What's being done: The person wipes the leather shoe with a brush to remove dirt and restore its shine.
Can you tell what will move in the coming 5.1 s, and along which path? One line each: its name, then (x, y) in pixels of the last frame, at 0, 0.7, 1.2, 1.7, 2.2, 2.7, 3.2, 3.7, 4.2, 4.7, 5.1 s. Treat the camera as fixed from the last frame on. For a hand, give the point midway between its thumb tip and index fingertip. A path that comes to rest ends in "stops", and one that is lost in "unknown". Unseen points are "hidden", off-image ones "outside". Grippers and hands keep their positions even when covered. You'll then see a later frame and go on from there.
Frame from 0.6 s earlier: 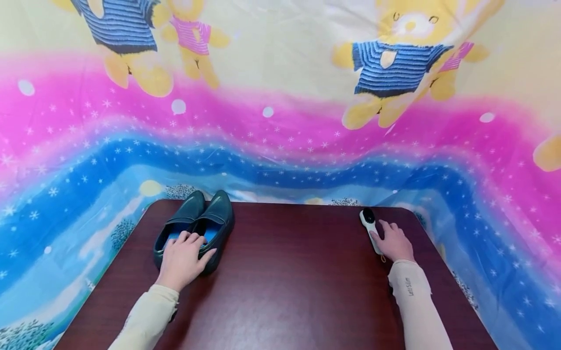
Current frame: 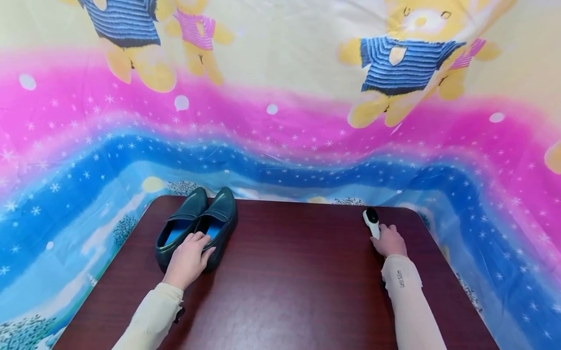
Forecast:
dark leather loafer: (217, 227) (267, 235) (270, 232) (293, 241) (294, 242) (297, 245) (298, 240) (296, 236) stops
white shoe brush: (374, 227) (374, 227) (374, 227) (374, 227) (374, 227) (378, 231) (381, 208) (385, 204) (372, 204) (343, 212) (279, 235)
left hand: (216, 246) (247, 248) (249, 233) (267, 236) (266, 239) (269, 236) (268, 229) (271, 233) stops
right hand: (380, 233) (381, 232) (381, 233) (381, 232) (381, 233) (381, 237) (381, 213) (386, 204) (376, 208) (345, 219) (285, 240)

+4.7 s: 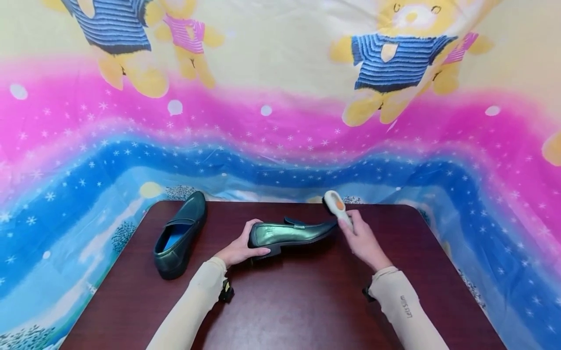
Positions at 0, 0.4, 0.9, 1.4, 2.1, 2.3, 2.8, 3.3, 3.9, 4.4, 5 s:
white shoe brush: (340, 212) (277, 237) (264, 237) (293, 229) (268, 241) (276, 239) (298, 232) (267, 246) (307, 238) (283, 232) (302, 230)
right hand: (342, 218) (283, 241) (269, 242) (296, 238) (274, 251) (282, 250) (302, 242) (275, 255) (313, 248) (289, 241) (307, 240)

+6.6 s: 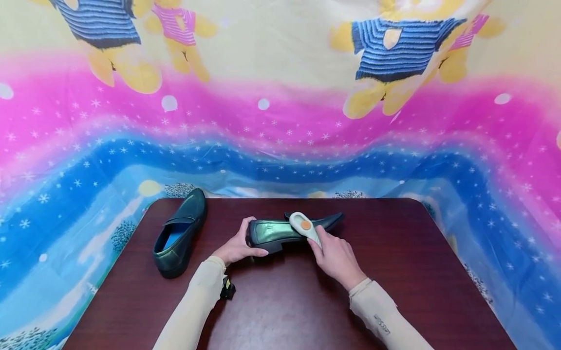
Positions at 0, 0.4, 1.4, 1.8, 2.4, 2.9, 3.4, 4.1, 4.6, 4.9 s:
white shoe brush: (309, 229) (334, 224) (342, 226) (312, 231) (336, 219) (337, 219) (341, 223) (346, 214) (332, 219) (349, 215)
right hand: (317, 240) (339, 234) (346, 235) (317, 236) (341, 224) (342, 226) (348, 227) (351, 219) (339, 222) (354, 217)

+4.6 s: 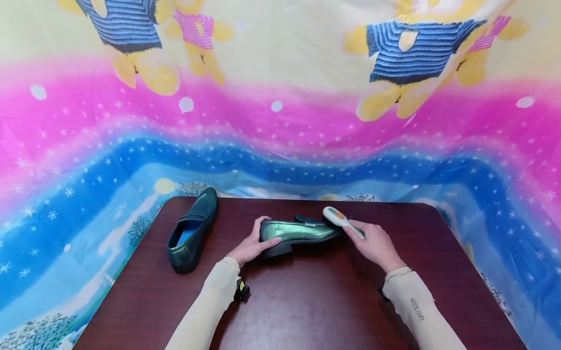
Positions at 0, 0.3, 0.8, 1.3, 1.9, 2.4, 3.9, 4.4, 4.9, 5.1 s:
dark leather loafer: (304, 233) (307, 235) (304, 233) (304, 234) (304, 234) (304, 234) (308, 240) (309, 244) stops
white shoe brush: (343, 222) (360, 218) (336, 225) (359, 221) (349, 219) (330, 224) (352, 219) (350, 229) (341, 242) (340, 246)
left hand: (277, 229) (277, 230) (277, 228) (277, 229) (277, 230) (276, 229) (281, 232) (285, 236) stops
right hand: (349, 225) (365, 220) (343, 230) (366, 225) (355, 223) (336, 228) (357, 225) (357, 236) (346, 251) (342, 257)

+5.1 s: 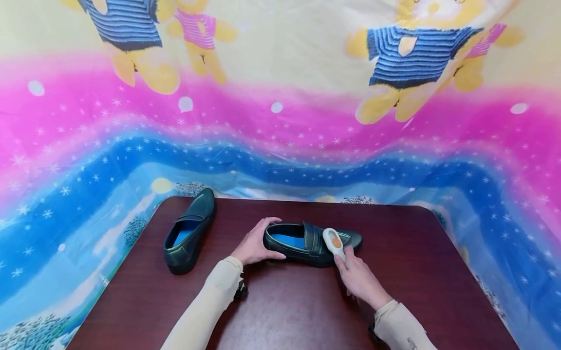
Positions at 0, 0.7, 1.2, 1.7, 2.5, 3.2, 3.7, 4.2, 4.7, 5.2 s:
white shoe brush: (337, 248) (338, 253) (354, 250) (350, 242) (346, 241) (362, 234) (335, 234) (357, 235) (345, 227) (331, 226)
right hand: (340, 259) (341, 264) (357, 262) (355, 250) (352, 251) (366, 243) (339, 243) (362, 245) (349, 237) (336, 234)

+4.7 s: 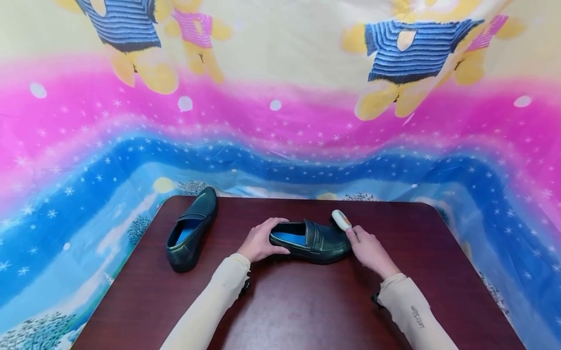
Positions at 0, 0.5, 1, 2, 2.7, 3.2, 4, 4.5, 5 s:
white shoe brush: (345, 225) (331, 223) (364, 228) (337, 242) (364, 238) (347, 238) (334, 227) (354, 230) (342, 221)
right hand: (350, 235) (337, 231) (370, 236) (342, 254) (368, 250) (353, 247) (341, 236) (363, 239) (349, 230)

